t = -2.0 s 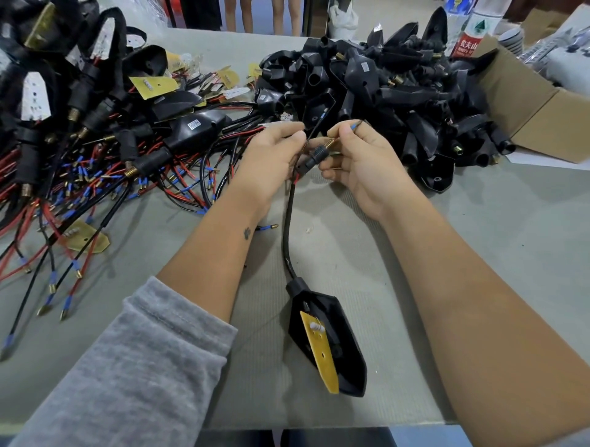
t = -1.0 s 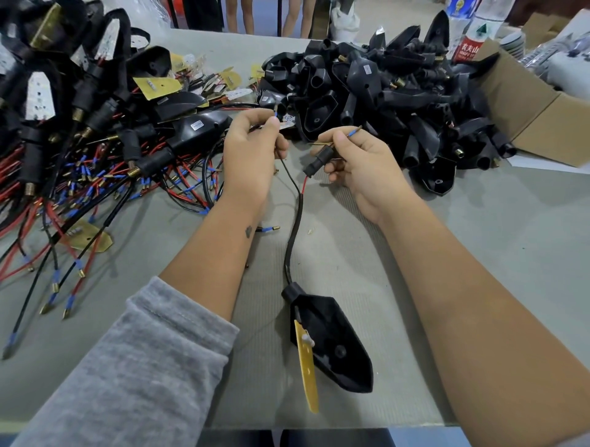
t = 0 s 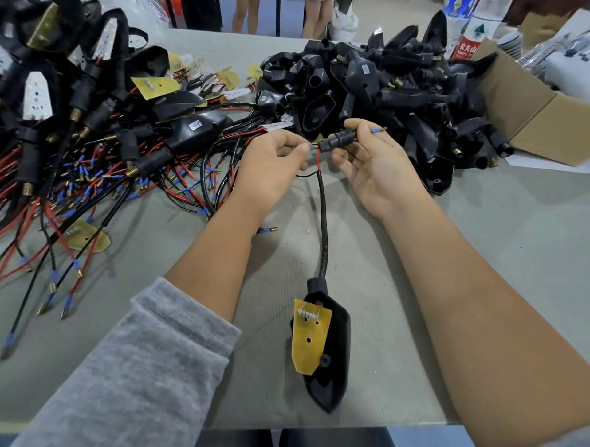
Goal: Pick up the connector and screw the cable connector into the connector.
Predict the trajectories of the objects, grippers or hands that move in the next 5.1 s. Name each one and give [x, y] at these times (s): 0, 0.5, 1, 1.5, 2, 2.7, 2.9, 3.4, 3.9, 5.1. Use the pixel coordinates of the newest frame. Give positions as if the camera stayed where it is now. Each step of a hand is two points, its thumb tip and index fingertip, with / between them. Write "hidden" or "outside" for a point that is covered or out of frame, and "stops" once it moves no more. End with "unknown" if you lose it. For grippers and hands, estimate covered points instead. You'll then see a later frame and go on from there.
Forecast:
black lamp housing with cable and LED board: [325, 347] [327, 345] [326, 349] [325, 349] [325, 349] [326, 353] [326, 352] [328, 352] [328, 358] [330, 352]
right hand: [359, 128]/[343, 125] [340, 139]/[341, 127] [340, 139]/[340, 128] [339, 135]/[336, 133] [340, 138]/[335, 131] [340, 137]/[338, 129] [343, 136]/[342, 127] [341, 137]/[339, 129] [338, 139]/[336, 132] [329, 144]/[341, 128]

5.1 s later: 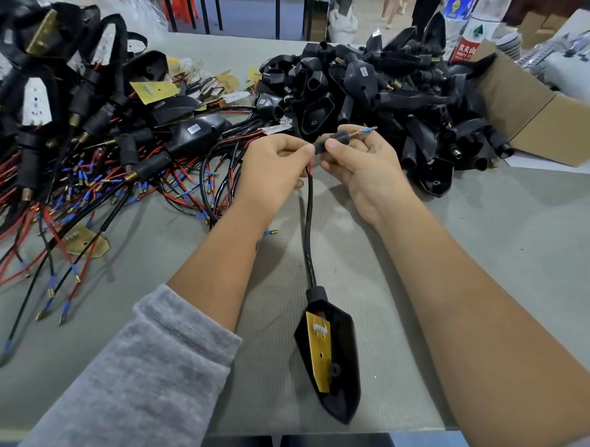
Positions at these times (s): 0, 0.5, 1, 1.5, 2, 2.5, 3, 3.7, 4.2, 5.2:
black lamp housing with cable and LED board: [330, 356] [331, 344] [320, 311] [307, 288] [301, 292] [300, 291] [302, 294] [286, 270] [288, 258] [297, 227]
black connector stem with brass thread: [332, 141] [334, 142] [353, 137] [347, 143] [336, 148] [339, 148] [340, 151] [351, 140] [343, 143] [347, 145]
left hand: [310, 146]/[314, 149] [319, 158]/[318, 151] [318, 165]/[324, 162] [316, 158]/[324, 156] [305, 158]/[318, 156] [309, 162]/[309, 147] [304, 168]/[312, 150] [310, 156]/[321, 151] [313, 155]/[315, 134] [312, 162]/[322, 137]
right hand: [327, 147]/[339, 131] [330, 141]/[336, 139] [352, 134]/[356, 125] [343, 136]/[345, 137] [325, 137]/[331, 146] [326, 131]/[332, 153] [320, 137]/[332, 157] [364, 119]/[346, 131] [350, 123]/[336, 137] [350, 126]/[341, 140]

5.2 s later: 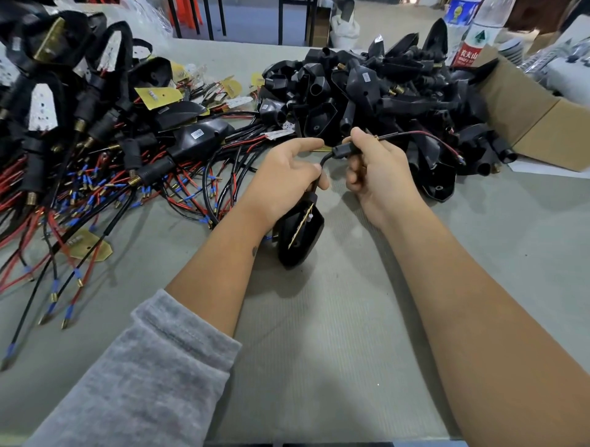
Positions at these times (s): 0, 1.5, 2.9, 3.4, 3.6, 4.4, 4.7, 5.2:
black lamp housing with cable and LED board: [299, 231] [300, 216] [310, 168] [305, 148] [308, 144] [306, 151] [308, 152] [311, 154]
black connector stem with brass thread: [348, 149] [356, 151] [353, 144] [365, 138] [368, 137] [362, 145] [365, 141] [367, 132]
left hand: [314, 167]/[324, 142] [334, 175]/[338, 188] [335, 179]/[331, 151] [312, 155]/[276, 140] [305, 144]/[289, 153] [306, 150]/[292, 157] [301, 142]/[289, 156] [304, 146]/[291, 159]
right hand: [352, 131]/[343, 145] [348, 133]/[350, 151] [337, 137]/[345, 145] [351, 129]/[360, 136] [355, 127]/[363, 137] [346, 135]/[348, 144] [349, 133]/[349, 142] [334, 146]/[343, 132]

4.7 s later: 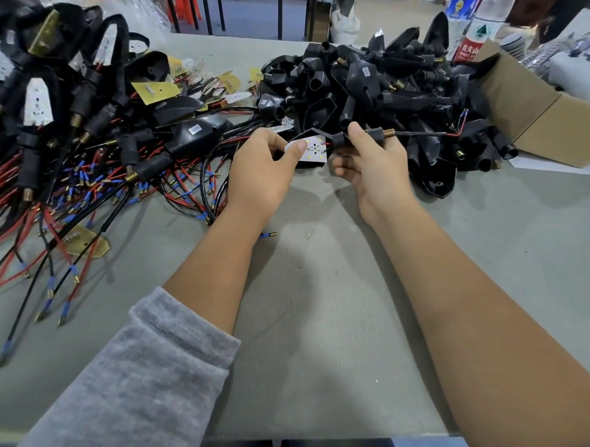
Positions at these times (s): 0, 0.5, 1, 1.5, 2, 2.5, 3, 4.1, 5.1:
black lamp housing with cable and LED board: [307, 147] [310, 150] [307, 139] [273, 135] [276, 137] [273, 136] [323, 212] [367, 273] [300, 179]
black connector stem with brass thread: [365, 136] [367, 128] [369, 133] [333, 128] [335, 134] [333, 133] [353, 153] [318, 218] [355, 142]
left hand: [300, 138]/[288, 152] [303, 141]/[290, 155] [296, 129]/[275, 124] [263, 123]/[270, 127] [263, 127]/[269, 128] [264, 125]/[270, 130] [331, 165]/[323, 195] [247, 121]/[259, 121] [326, 169]/[324, 150]
right hand: [349, 128]/[348, 138] [334, 142]/[343, 128] [336, 137]/[346, 130] [379, 117]/[357, 125] [374, 130]/[367, 136] [372, 127]/[365, 139] [375, 115]/[366, 128] [278, 171]/[291, 195] [410, 112]/[395, 129]

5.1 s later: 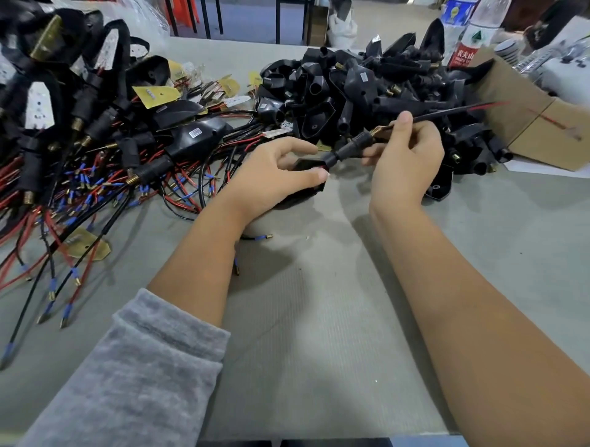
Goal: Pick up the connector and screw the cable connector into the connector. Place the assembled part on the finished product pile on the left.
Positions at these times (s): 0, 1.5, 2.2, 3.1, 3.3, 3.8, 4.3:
black lamp housing with cable and LED board: [300, 182] [302, 147] [295, 145] [284, 139] [267, 144] [254, 147] [109, 35]
black connector stem with brass thread: [354, 147] [363, 147] [358, 146] [346, 146] [325, 150] [301, 153] [98, 95]
left hand: [325, 173]/[323, 154] [303, 142]/[289, 141] [289, 141]/[276, 139] [277, 125]/[285, 131] [265, 127]/[269, 131] [247, 138]/[238, 136] [106, 44]/[114, 51]
right hand: [407, 117]/[393, 134] [331, 142]/[344, 144] [322, 152]/[333, 132] [312, 151]/[322, 139] [299, 164]/[309, 142] [315, 146]/[305, 146] [89, 139]/[66, 101]

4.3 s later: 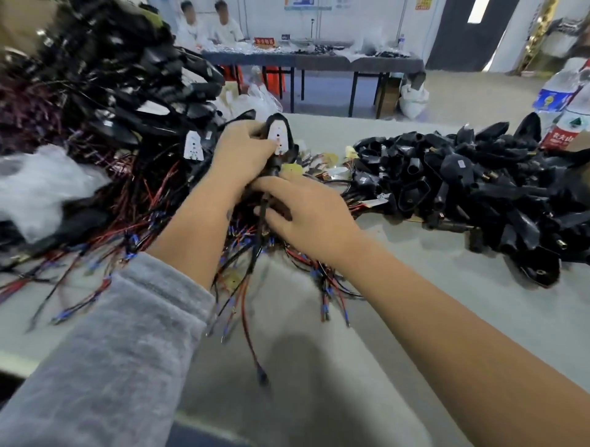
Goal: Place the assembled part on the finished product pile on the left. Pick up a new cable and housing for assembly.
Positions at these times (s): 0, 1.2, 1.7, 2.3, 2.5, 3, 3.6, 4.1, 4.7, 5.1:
black lamp housing with cable and LED board: [278, 138] [264, 158] stops
black connector stem with brass thread: [270, 179] [231, 186] stops
red and black cable with white LED board: [360, 206] [360, 206] [362, 192] [402, 216] [396, 220] [402, 219] [416, 206] [425, 207] [434, 201] [491, 201]
left hand: [274, 143]/[276, 146] [347, 224]/[351, 201] [346, 214]/[353, 207] [392, 226]/[400, 211] [386, 224]/[397, 224] [399, 221]/[397, 194] [392, 214]/[401, 228] [379, 205]/[380, 229] [398, 220]/[399, 230] [406, 233]/[411, 240]
right hand: [261, 208]/[252, 182] [404, 237]/[389, 236] [398, 236]/[384, 236] [437, 204]/[421, 205] [440, 204]/[422, 208] [404, 217]/[397, 214] [449, 201]/[439, 197] [482, 195]/[476, 190] [439, 197]/[423, 192] [479, 201]/[466, 203]

